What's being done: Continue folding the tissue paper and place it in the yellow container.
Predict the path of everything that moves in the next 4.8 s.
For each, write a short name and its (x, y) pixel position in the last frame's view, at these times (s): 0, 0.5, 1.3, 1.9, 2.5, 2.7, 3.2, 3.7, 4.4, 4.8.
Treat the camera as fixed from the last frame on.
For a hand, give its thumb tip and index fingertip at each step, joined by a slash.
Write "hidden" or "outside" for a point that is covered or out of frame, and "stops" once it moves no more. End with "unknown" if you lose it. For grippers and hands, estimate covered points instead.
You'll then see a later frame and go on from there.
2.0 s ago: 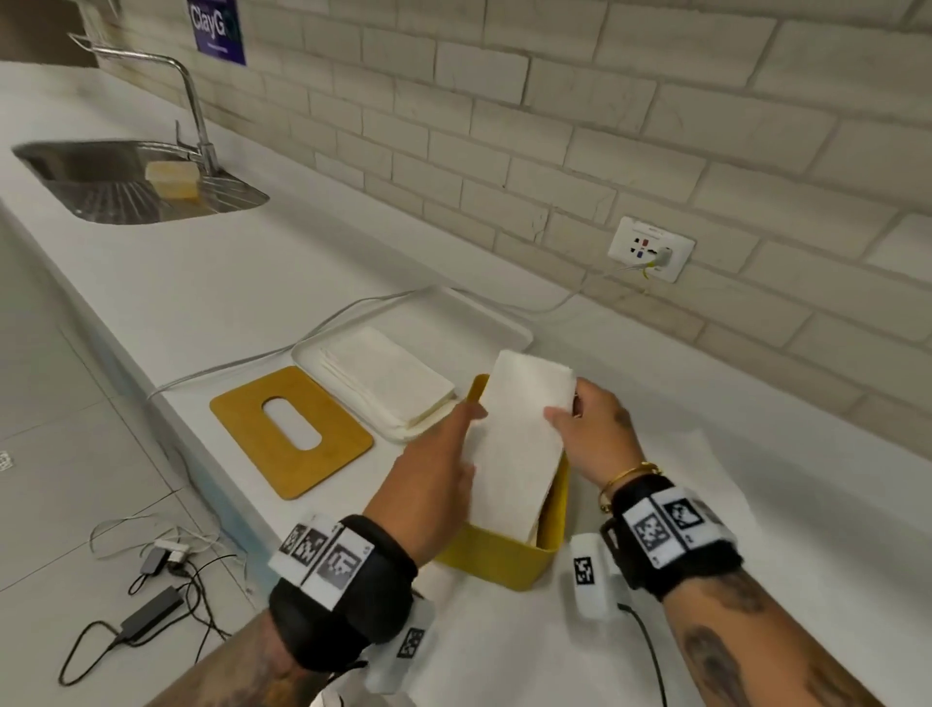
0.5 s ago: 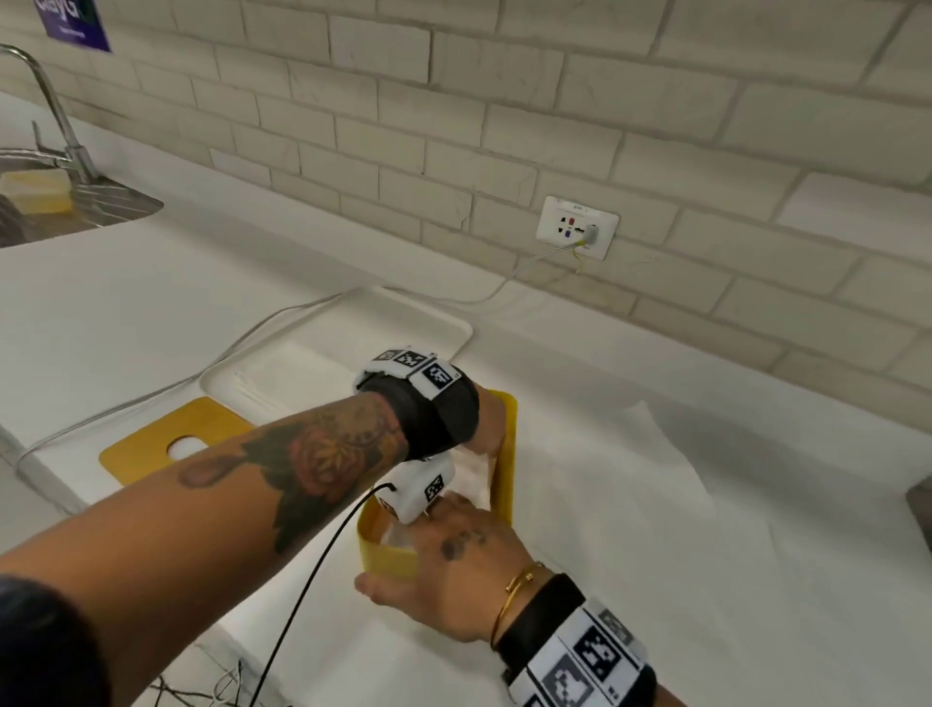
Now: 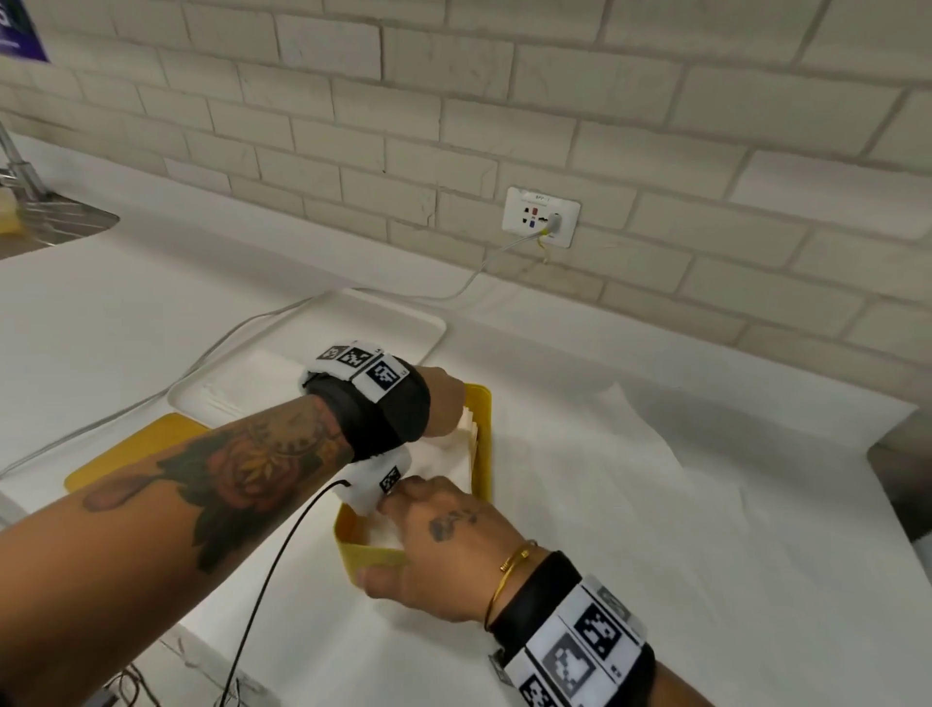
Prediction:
white tissue sheet (base of a growing stack): hidden hidden (686, 537) (712, 552) (775, 540) (796, 528) (721, 564) (705, 567) (737, 608) (641, 594)
left hand: (443, 415)/(437, 416) (433, 436)/(420, 442) (624, 571)/(595, 535) (626, 525)/(587, 505) (690, 515)/(686, 566) (711, 537)/(709, 546) (641, 529)/(640, 516) (592, 523)/(630, 523) (714, 470)/(701, 513) (635, 573)/(620, 573)
right hand: (358, 575)/(382, 521) (364, 596)/(390, 552) (743, 501)/(737, 505) (755, 476)/(760, 475) (841, 499)/(817, 476) (855, 499)/(825, 476) (785, 552)/(766, 533) (786, 530)/(761, 524) (754, 554)/(728, 485) (787, 521)/(780, 494)

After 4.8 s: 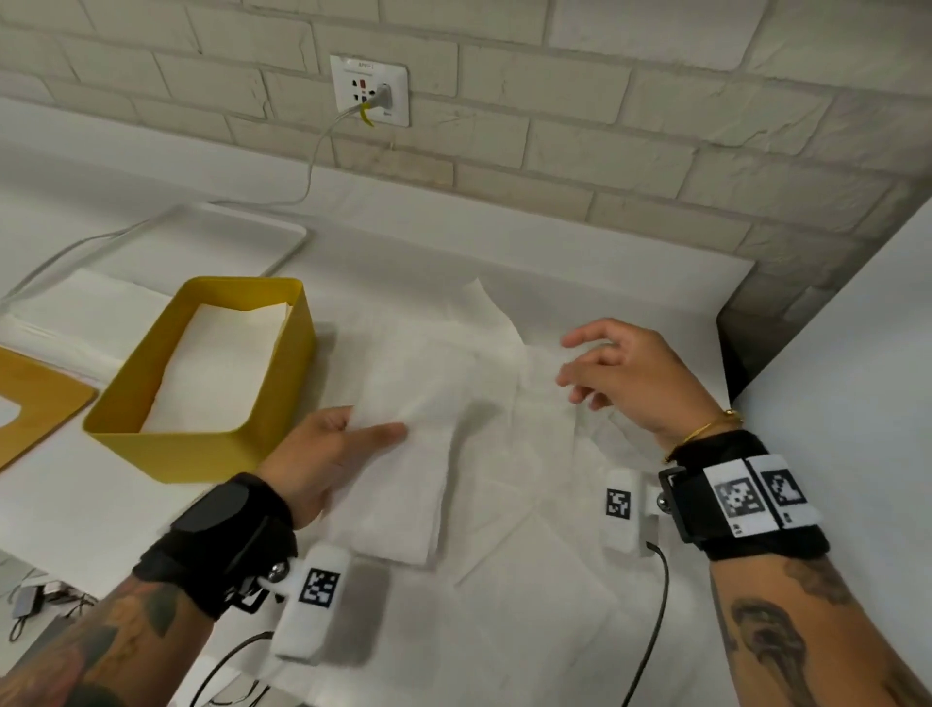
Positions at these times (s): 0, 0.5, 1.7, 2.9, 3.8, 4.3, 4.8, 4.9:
white tissue sheet (base of a growing stack): (408, 449) (369, 447) (410, 414) (387, 433) (390, 436) (360, 433) (365, 428) (366, 427)
white tissue sheet: (521, 430) (494, 423) (592, 253) (539, 468) (494, 492) (420, 395) (387, 424) (381, 426)
left hand: (405, 432)/(409, 437) (370, 449)/(376, 419) (396, 370)/(418, 378) (375, 386)/(398, 388) (383, 414)/(390, 371) (352, 379)/(388, 388) (333, 370)/(380, 384) (337, 369)/(381, 386)
right hand: (562, 370)/(560, 346) (546, 395)/(573, 384) (691, 211)/(656, 180) (624, 420)/(611, 414) (526, 468)/(532, 459) (433, 366)/(432, 353) (412, 402)/(410, 393) (405, 405)/(402, 396)

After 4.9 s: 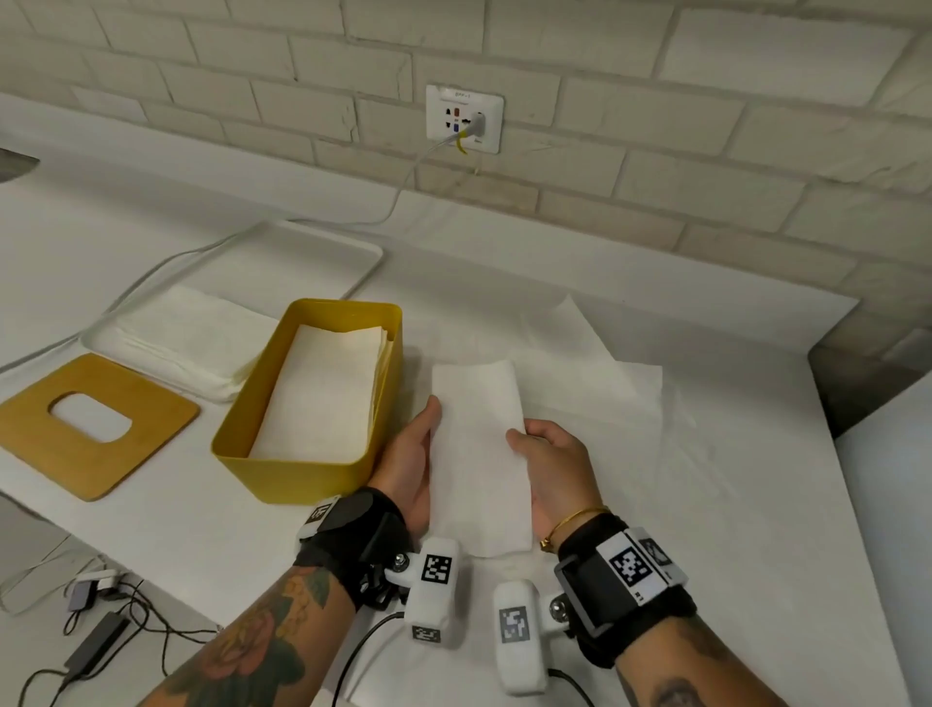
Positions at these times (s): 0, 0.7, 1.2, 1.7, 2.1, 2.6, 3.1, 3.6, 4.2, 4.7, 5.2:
white tissue sheet: (600, 404) (599, 427) (611, 433) (595, 450) (590, 461) (609, 468) (561, 335) (476, 443) hidden hidden hidden
white tissue sheet: (571, 335) (571, 335) (571, 335) (571, 335) (571, 335) (571, 335) (571, 335) (571, 335) (571, 335) (573, 359) (559, 297)
left hand: (441, 400)/(484, 418) (453, 410)/(474, 411) (451, 408)/(471, 410) (447, 405)/(467, 407) (446, 405)/(467, 408) (445, 405)/(468, 410) (451, 408)/(467, 408) (425, 394)/(480, 408) (450, 406)/(474, 413) stops
right hand: (506, 439)/(504, 428) (652, 396)/(677, 417) (685, 433)/(682, 423) (585, 403)/(587, 406) (580, 438)/(585, 430) (593, 419)/(605, 420) (596, 305)/(591, 286) (503, 428)/(505, 417) (504, 431)/(521, 417) (598, 358)/(630, 358) (576, 269)/(589, 268)

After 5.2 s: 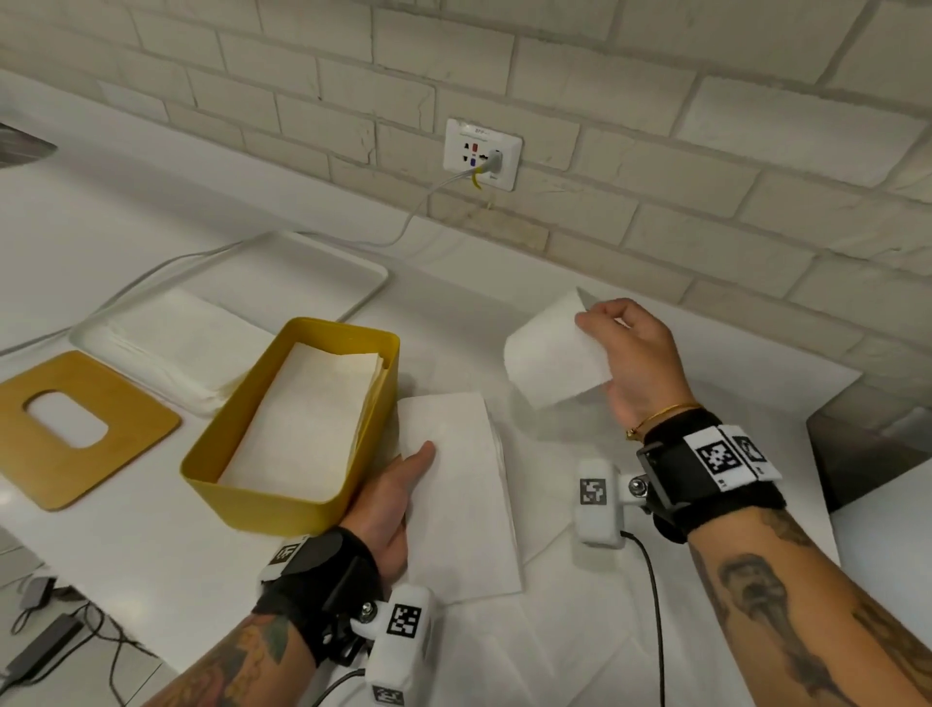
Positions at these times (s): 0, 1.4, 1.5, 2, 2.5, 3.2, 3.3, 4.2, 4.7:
white tissue sheet (base of a growing stack): (457, 496) (452, 498) (453, 501) (496, 464) (526, 459) (603, 460) (569, 480) (465, 532) (454, 527)
left hand: (438, 444)/(455, 448) (433, 442)/(460, 455) (431, 443)/(461, 455) (477, 402)/(501, 403) (514, 401)/(537, 407) (570, 475)/(571, 434) (557, 485)/(561, 452) (459, 487)/(468, 475) (447, 483)/(457, 474)
right hand: (577, 319)/(590, 321) (490, 516)/(497, 518) (474, 519)/(493, 516) (546, 536)/(562, 515) (547, 534)/(541, 513) (607, 484)/(593, 459) (585, 504)/(567, 482) (645, 468)/(652, 478) (628, 479)/(640, 480)

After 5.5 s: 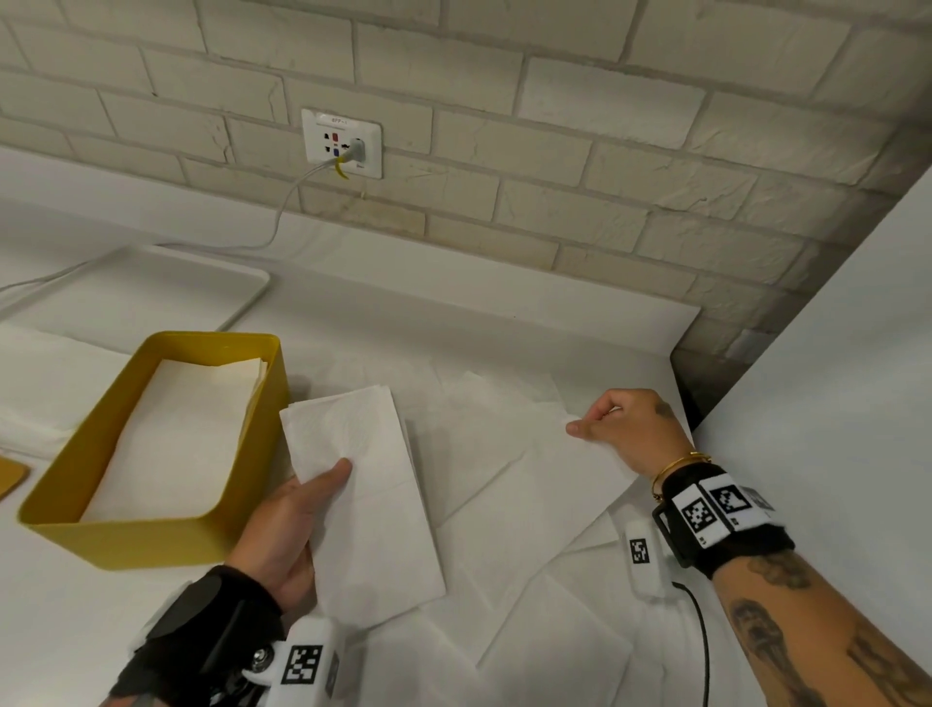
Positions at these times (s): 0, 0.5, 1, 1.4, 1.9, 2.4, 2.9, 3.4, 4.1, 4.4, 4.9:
white tissue sheet (base of a growing stack): (364, 504) (358, 480) (417, 386) (414, 443) (405, 420) (402, 448) (393, 445) (384, 443) (369, 477) (373, 482) (377, 486)
white tissue sheet: (532, 503) (539, 462) (475, 483) (463, 508) (456, 487) (503, 453) (447, 479) hidden hidden hidden hidden
white tissue sheet: hidden hidden hidden hidden hidden hidden hidden hidden (526, 471) (542, 505) (546, 513)
left hand: (350, 464)/(362, 455) (345, 433)/(356, 426) (427, 398)/(450, 409) (439, 468)/(455, 467) (422, 449)/(443, 444) (389, 396)/(418, 381) (396, 402)/(444, 408) (336, 366)/(377, 371) (320, 406)/(350, 406) (324, 406)/(350, 408) (330, 408)/(353, 411)
right hand: (566, 425)/(585, 428) (583, 398)/(587, 360) (492, 356)/(491, 307) (484, 382)/(498, 362) (501, 422)/(495, 415) (496, 402)/(481, 389) (454, 400)/(446, 391) (431, 565)/(430, 541) (563, 461)/(575, 433) (582, 475)/(584, 458) (577, 475)/(590, 467)

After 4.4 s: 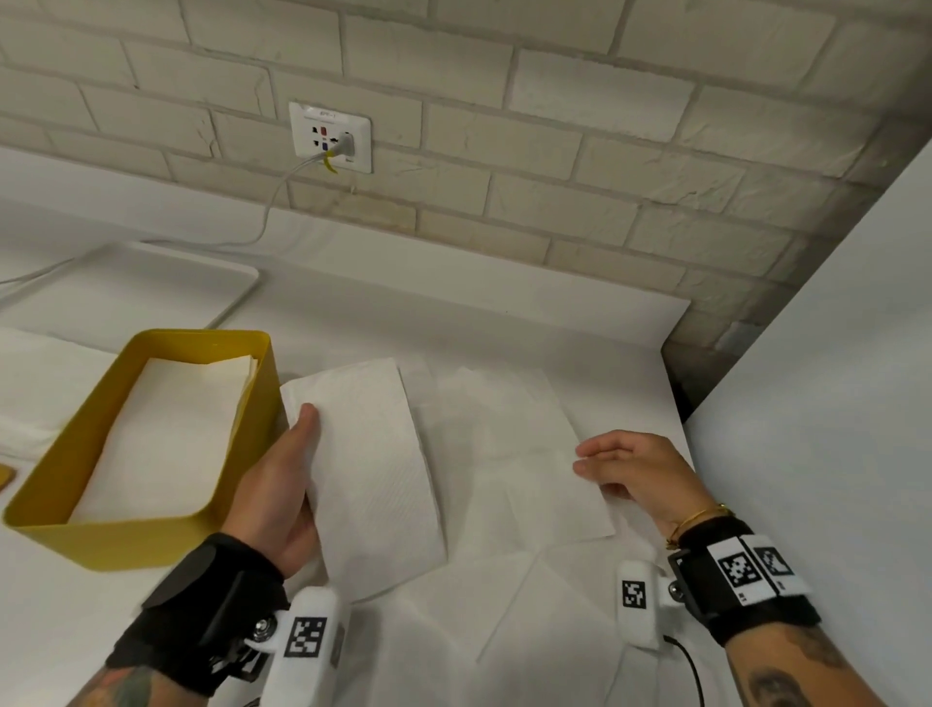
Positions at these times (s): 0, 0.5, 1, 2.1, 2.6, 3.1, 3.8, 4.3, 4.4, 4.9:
white tissue sheet (base of a growing stack): (367, 478) (371, 482) (371, 471) (421, 425) (417, 470) (418, 458) (420, 443) (452, 449) (435, 452) (474, 410)
white tissue sheet: (536, 499) (540, 506) (542, 482) (478, 490) (514, 415) (453, 478) hidden hidden hidden hidden
left hand: (317, 403)/(342, 404) (323, 404)/(346, 407) (320, 397)/(345, 396) (459, 458)/(458, 433) (395, 395)/(424, 399) (396, 394)/(445, 410) (377, 364)/(409, 369) (416, 383)/(451, 389) (401, 378)/(434, 383) (416, 438)/(437, 364)
right hand: (575, 469)/(577, 452) (571, 468)/(584, 460) (579, 432)/(582, 424) (500, 376)/(499, 365) (555, 400)/(542, 354) (471, 419)/(479, 387) (439, 517)/(462, 465) (446, 465)/(451, 433) (439, 507)/(436, 475) (487, 413)/(477, 390)

